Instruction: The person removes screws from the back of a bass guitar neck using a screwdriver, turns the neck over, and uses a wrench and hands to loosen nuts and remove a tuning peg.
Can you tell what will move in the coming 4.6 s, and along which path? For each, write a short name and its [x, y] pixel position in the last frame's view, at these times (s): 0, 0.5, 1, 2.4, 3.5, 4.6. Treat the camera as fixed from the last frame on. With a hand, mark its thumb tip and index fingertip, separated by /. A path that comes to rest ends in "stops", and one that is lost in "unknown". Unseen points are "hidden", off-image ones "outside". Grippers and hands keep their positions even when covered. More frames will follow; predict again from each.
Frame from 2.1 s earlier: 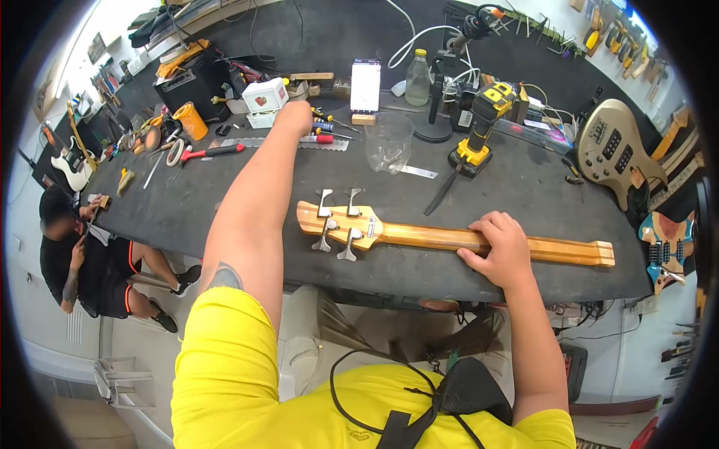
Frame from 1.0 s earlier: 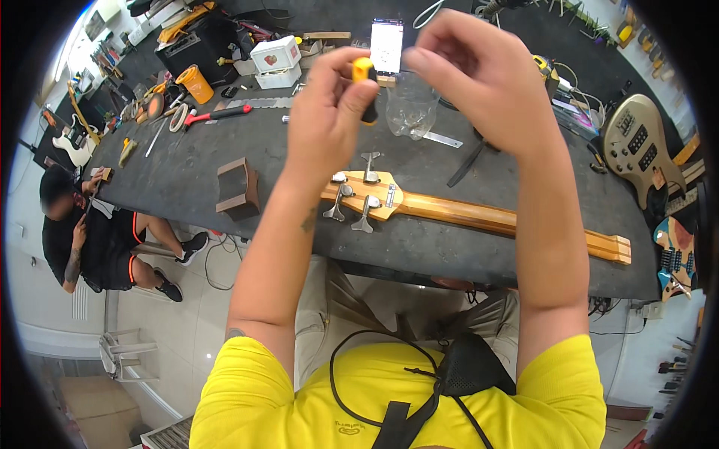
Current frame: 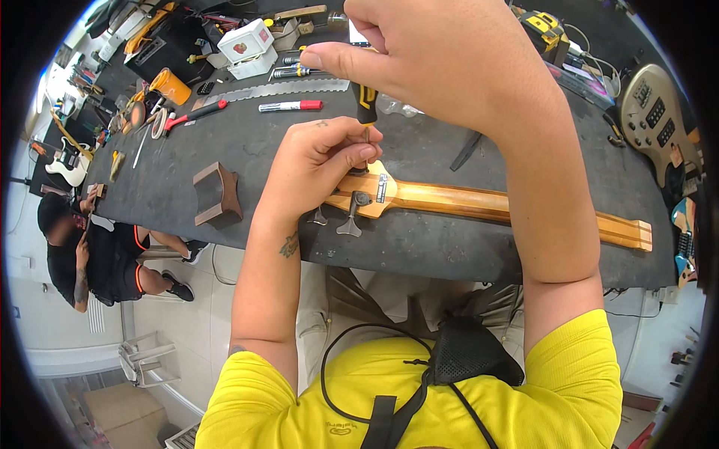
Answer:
yellow and black screwdriver: [366, 107] [368, 109] [367, 108] [370, 104] [377, 74] [382, 106]
left hand: [368, 144]/[372, 138] [372, 146]/[373, 140] [371, 144]/[374, 137] [381, 144]/[361, 146] [375, 140]/[368, 134] [390, 139]/[383, 135]
right hand: [328, 52]/[413, 57] [330, 56]/[417, 58] [338, 64]/[426, 74] [413, 101]/[392, 81] [390, 90]/[395, 68] [412, 66]/[408, 61]

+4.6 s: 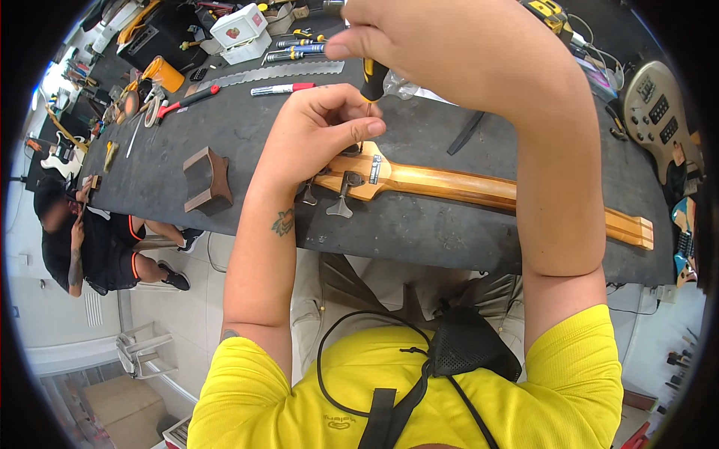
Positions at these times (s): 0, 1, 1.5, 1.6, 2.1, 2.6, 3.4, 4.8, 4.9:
yellow and black screwdriver: [373, 84] [371, 87] [369, 79] [374, 72] [292, 44] [263, 51] [307, 83] [313, 104] [310, 104]
left hand: [382, 119]/[375, 116] [372, 115]/[372, 110] [377, 114]/[376, 107] [380, 111]/[378, 102] [322, 74]/[320, 67] [296, 76]/[299, 69] [319, 117]/[314, 117] [334, 135]/[314, 136] [334, 135]/[313, 136]
right hand: [403, 42]/[400, 37] [400, 68]/[407, 57] [413, 64]/[384, 44] [427, 57]/[387, 21] [362, 142]/[375, 117] [386, 10]/[402, 9] [196, 5]/outside [314, 91]/[365, 56] [315, 91]/[365, 56]

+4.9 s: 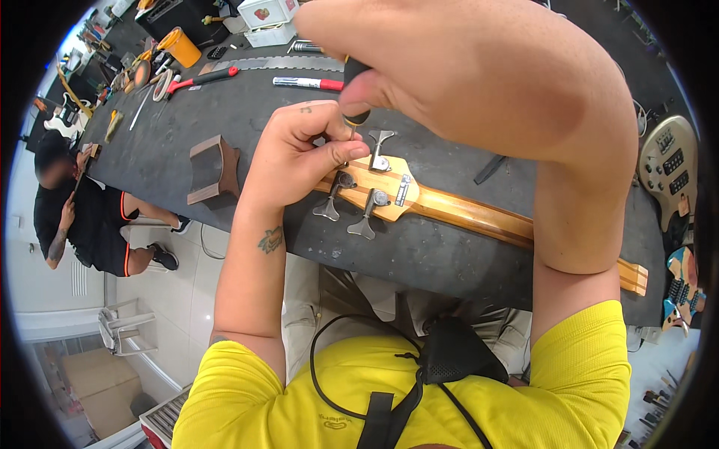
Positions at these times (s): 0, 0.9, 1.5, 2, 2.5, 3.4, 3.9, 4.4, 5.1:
yellow and black screwdriver: [355, 112] [366, 102] [377, 106] [369, 102] [368, 103] [368, 106] [368, 87] [367, 70] [367, 70]
yellow and black screwdriver: [349, 28] [349, 28] [349, 28] [349, 28] [349, 28] [349, 28] [349, 28] [349, 28] outside
left hand: [369, 147]/[345, 143] [366, 139]/[371, 135] [376, 145]/[367, 139] [371, 149]/[354, 143] [365, 129]/[370, 131] [370, 140]/[353, 141] [291, 66]/[291, 68] [312, 35]/[319, 32] [355, 21]/[340, 22]
right hand: [378, 106]/[437, 77] [401, 85]/[430, 61] [425, 78]/[430, 50] [453, 78]/[448, 75] [430, 67]/[478, 62] [411, 86]/[411, 72] unknown

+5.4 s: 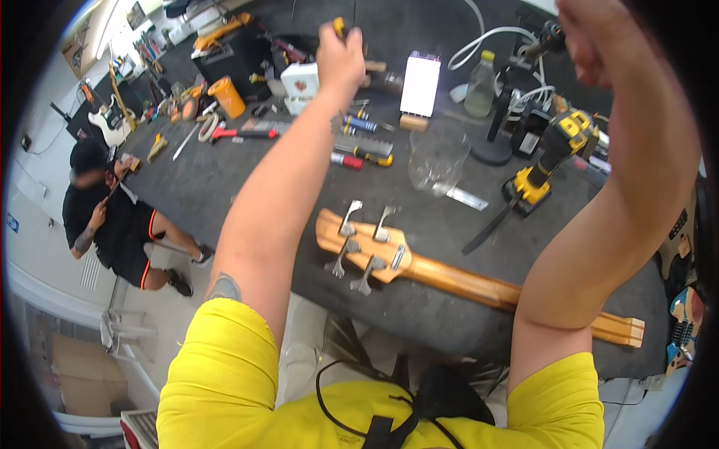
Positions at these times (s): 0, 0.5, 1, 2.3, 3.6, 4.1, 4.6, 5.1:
yellow and black screwdriver: [342, 30] [327, 150] [346, 171] [357, 181] [358, 156] [276, 157] [275, 151] [380, 174]
left hand: [346, 31]/[335, 27] [338, 167]/[327, 147] [357, 185]/[346, 167] [356, 213]/[356, 212] [354, 216]/[350, 205] [311, 176]/[308, 166] [304, 168]/[304, 161] [382, 229]/[379, 223]
right hand: [606, 43]/[602, 56] [358, 115]/[407, 101] [322, 132]/[387, 140] [392, 161]/[393, 141] [373, 179]/[363, 161] [359, 223]/[379, 210] [463, 138]/[472, 134] [497, 282]/[499, 284]

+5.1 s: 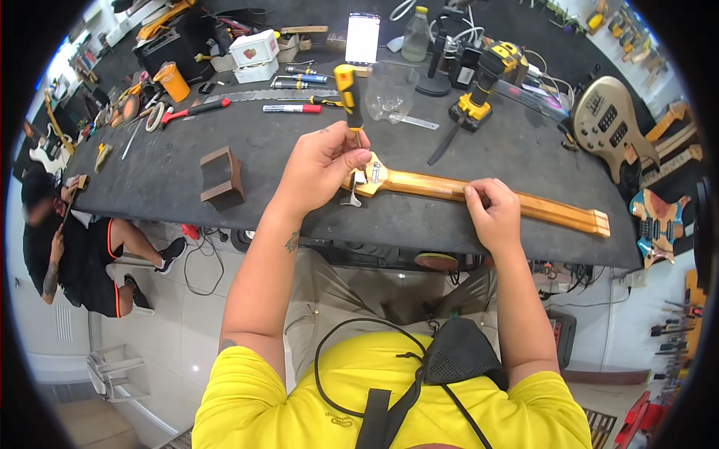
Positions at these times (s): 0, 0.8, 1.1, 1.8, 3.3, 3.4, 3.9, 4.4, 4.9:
yellow and black screwdriver: [352, 110] [390, 134] [387, 140] [387, 133] [394, 119] [391, 120] [384, 118] [398, 120] [396, 133]
left hand: [366, 148]/[362, 144] [378, 167]/[378, 162] [379, 171]/[375, 165] [385, 163]/[380, 164] [389, 152]/[373, 151] [389, 155]/[372, 154] [386, 152]/[383, 151] [385, 156]/[389, 155] [387, 157]/[379, 159]
right hand: [470, 189]/[471, 191] [443, 141]/[449, 156] [389, 109]/[434, 115] [398, 118]/[403, 100] [402, 118]/[393, 105] [393, 112]/[398, 98] [388, 120]/[397, 97] [400, 119]/[399, 97] [413, 122]/[411, 116]

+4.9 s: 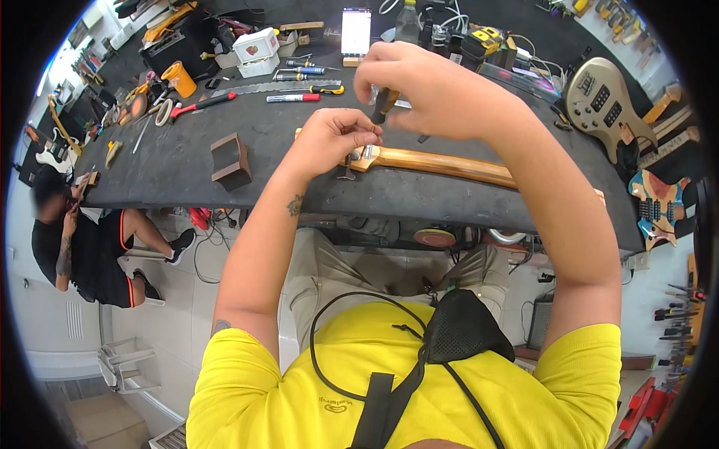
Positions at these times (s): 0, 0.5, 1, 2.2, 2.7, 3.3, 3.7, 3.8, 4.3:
yellow and black screwdriver: [381, 111] [364, 107] [311, 83] [335, 107] [346, 106] [345, 78] [348, 100] [352, 86] [350, 95]
left hand: [376, 135]/[369, 137] [368, 136]/[362, 133] [338, 112]/[335, 110] [345, 132]/[332, 133] [348, 126]/[343, 129] [343, 118]/[347, 112] [351, 122]/[353, 117] [350, 123]/[351, 120] [350, 121]/[347, 121]
right hand: [392, 100]/[389, 94] [398, 123]/[391, 108] [366, 148]/[368, 144] [330, 84]/[342, 70] [354, 81]/[358, 66] [351, 72]/[348, 55] [346, 95]/[342, 77] [344, 73]/[353, 62] [341, 86]/[336, 73]

